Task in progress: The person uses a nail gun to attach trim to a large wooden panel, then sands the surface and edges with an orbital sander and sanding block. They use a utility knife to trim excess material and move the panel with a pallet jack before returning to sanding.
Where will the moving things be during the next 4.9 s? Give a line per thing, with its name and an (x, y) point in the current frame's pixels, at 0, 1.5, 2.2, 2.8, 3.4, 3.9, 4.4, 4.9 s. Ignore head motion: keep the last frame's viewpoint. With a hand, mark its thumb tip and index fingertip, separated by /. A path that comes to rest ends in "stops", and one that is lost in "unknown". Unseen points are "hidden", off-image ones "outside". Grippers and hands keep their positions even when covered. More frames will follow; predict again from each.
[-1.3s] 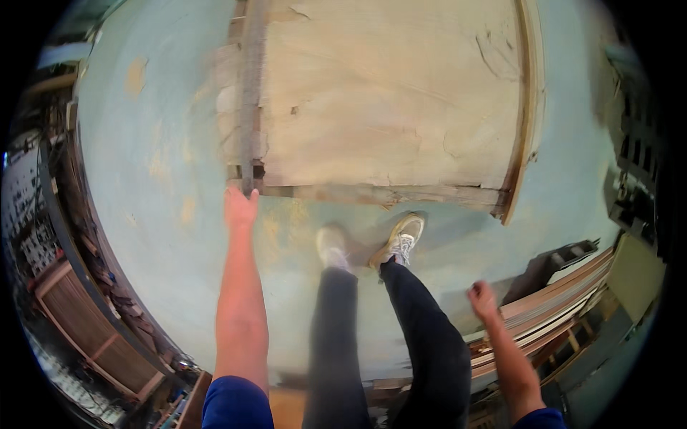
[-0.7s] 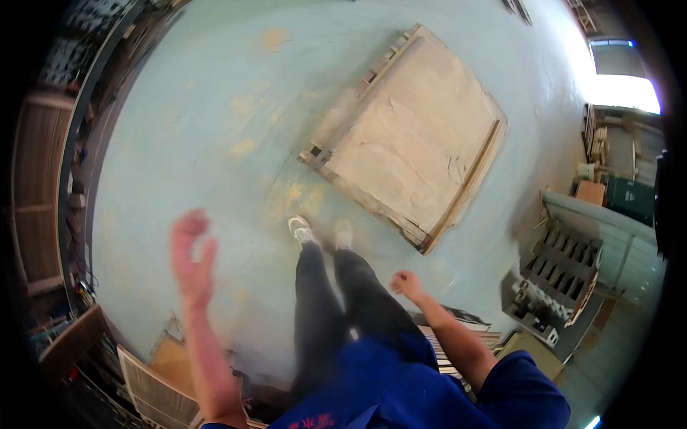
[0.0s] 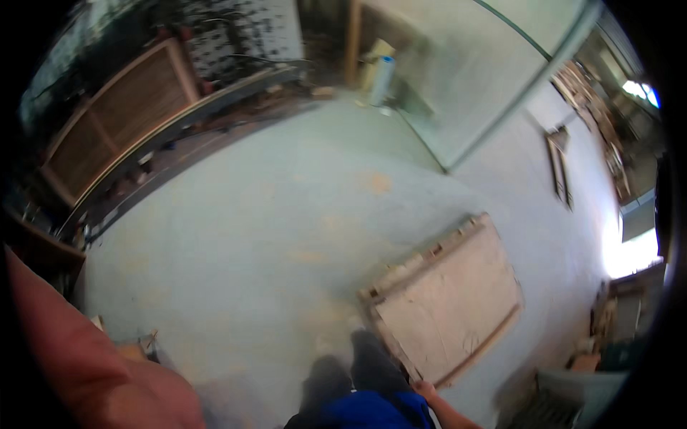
framed wood-grain door panel: (91, 376) (91, 376) (91, 376) (94, 376) (84, 359) (98, 358) (91, 353) (89, 352)
right hand: (409, 384)/(411, 383) (107, 212)/(108, 211) (64, 303)/(64, 302) (69, 341)/(73, 339) (64, 320)/(64, 315) (82, 371)/(86, 380) (96, 406)/(93, 402) unknown

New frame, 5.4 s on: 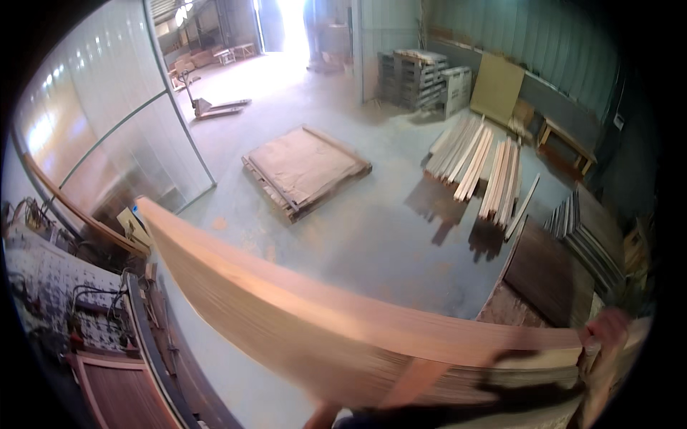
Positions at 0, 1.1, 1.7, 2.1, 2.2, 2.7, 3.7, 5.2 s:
framed wood-grain door panel: (381, 359) (305, 123) (294, 127) (305, 157) (304, 164) (302, 176) (313, 170) (319, 185)
right hand: (592, 334)/(593, 332) (338, 58)/(347, 67) (298, 91)/(302, 91) (298, 135)/(302, 137) (295, 142)/(300, 144) (294, 156)/(297, 156) (301, 155)/(304, 156) (347, 185)/(348, 190)

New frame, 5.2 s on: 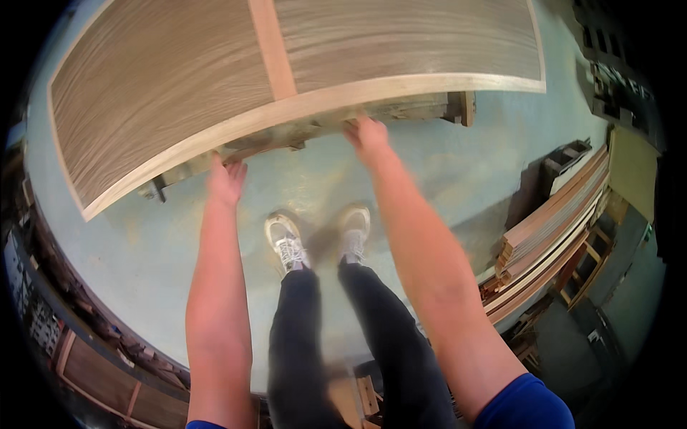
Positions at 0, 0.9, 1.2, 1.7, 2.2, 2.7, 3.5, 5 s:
framed wood-grain door panel: (274, 48) (278, 72) (284, 62) (282, 74) (273, 81) (281, 98) (252, 73) (252, 73)
left hand: (214, 150)/(227, 156) (228, 189)/(237, 194) (207, 177)/(224, 174) (226, 199)/(231, 201) (219, 191)/(222, 187) (216, 214)/(219, 210) (258, 350)/(255, 345) outside
right hand: (359, 107)/(355, 114) (379, 145)/(374, 151) (417, 124)/(406, 124) (410, 151)/(396, 154) (369, 147)/(369, 142) (360, 172)/(359, 167) (417, 317)/(415, 316) outside

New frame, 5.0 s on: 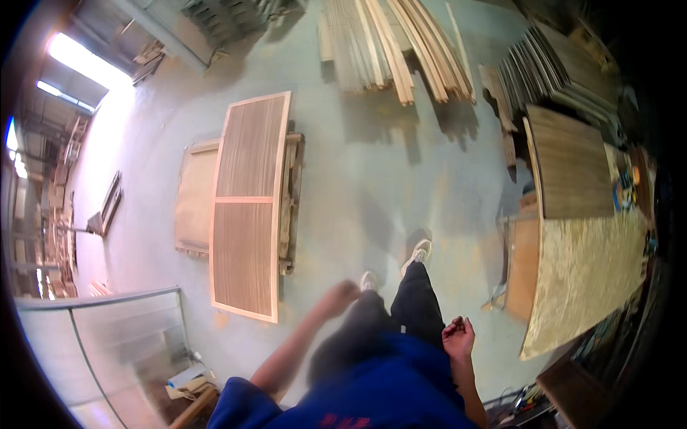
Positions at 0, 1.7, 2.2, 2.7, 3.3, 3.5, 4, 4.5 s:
left hand: (353, 295)/(349, 291) (580, 382)/(578, 378) (615, 363)/(613, 363) (613, 366)/(610, 367) (638, 319)/(636, 312) (632, 337)/(629, 332) unknown
right hand: (460, 315)/(455, 317) (538, 416)/(531, 416) (580, 418)/(576, 423) (574, 425)/(569, 426) unknown

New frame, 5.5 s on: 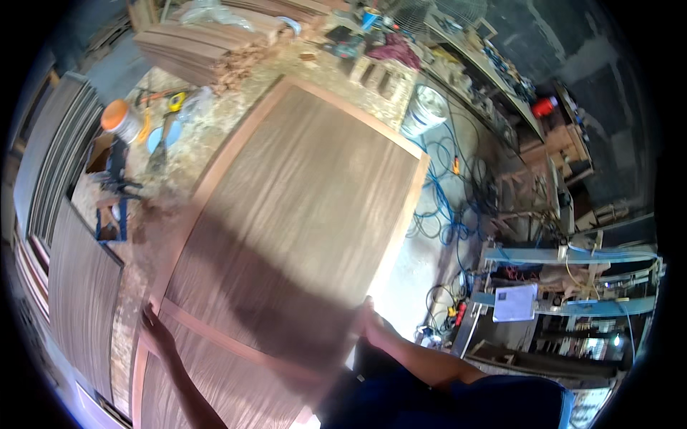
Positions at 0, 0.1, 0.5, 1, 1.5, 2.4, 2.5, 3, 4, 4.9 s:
framed wood-grain door panel: (258, 316) (254, 318) (266, 304) (275, 258) (279, 266) stops
pneumatic orbital sander: hidden hidden hidden hidden hidden (452, 61) (459, 77) (424, 157) (429, 159) (432, 155)
left hand: (149, 309)/(150, 306) (176, 331)/(173, 325) (297, 342)/(284, 331) (354, 241)/(340, 226) (373, 159)/(346, 148) (368, 160)/(337, 156) (368, 155)/(339, 149) (373, 219)/(353, 213) stops
right hand: (369, 300)/(356, 315) (365, 301)/(353, 317) (404, 211)/(400, 219) (408, 166)/(407, 174) (424, 73)/(424, 74) (455, 55)/(451, 57) (463, 68)/(457, 75) (431, 165)/(423, 153) (435, 167)/(427, 155) (438, 165)/(429, 153)

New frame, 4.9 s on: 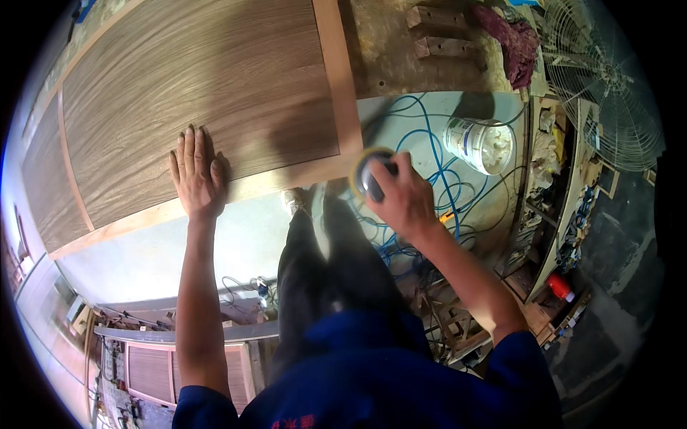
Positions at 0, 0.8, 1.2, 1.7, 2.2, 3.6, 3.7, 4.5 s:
pneumatic orbital sander: (376, 175) (365, 216) (372, 174) (398, 209) (172, 309) (54, 265) (52, 261) (56, 267)
left hand: (214, 158)/(199, 130) (210, 159)/(195, 131) (210, 162)/(194, 133) (217, 175)/(202, 147) (150, 305)/(145, 298) (83, 286)/(86, 283) (82, 285)/(86, 282) (68, 270)/(72, 267)
right hand: (370, 195)/(372, 170) (367, 234)/(370, 205) (376, 162)/(370, 155) (399, 206)/(401, 188) (177, 311)/(162, 296) (58, 272)/(51, 263) (58, 270)/(50, 262) (61, 275)/(53, 265)

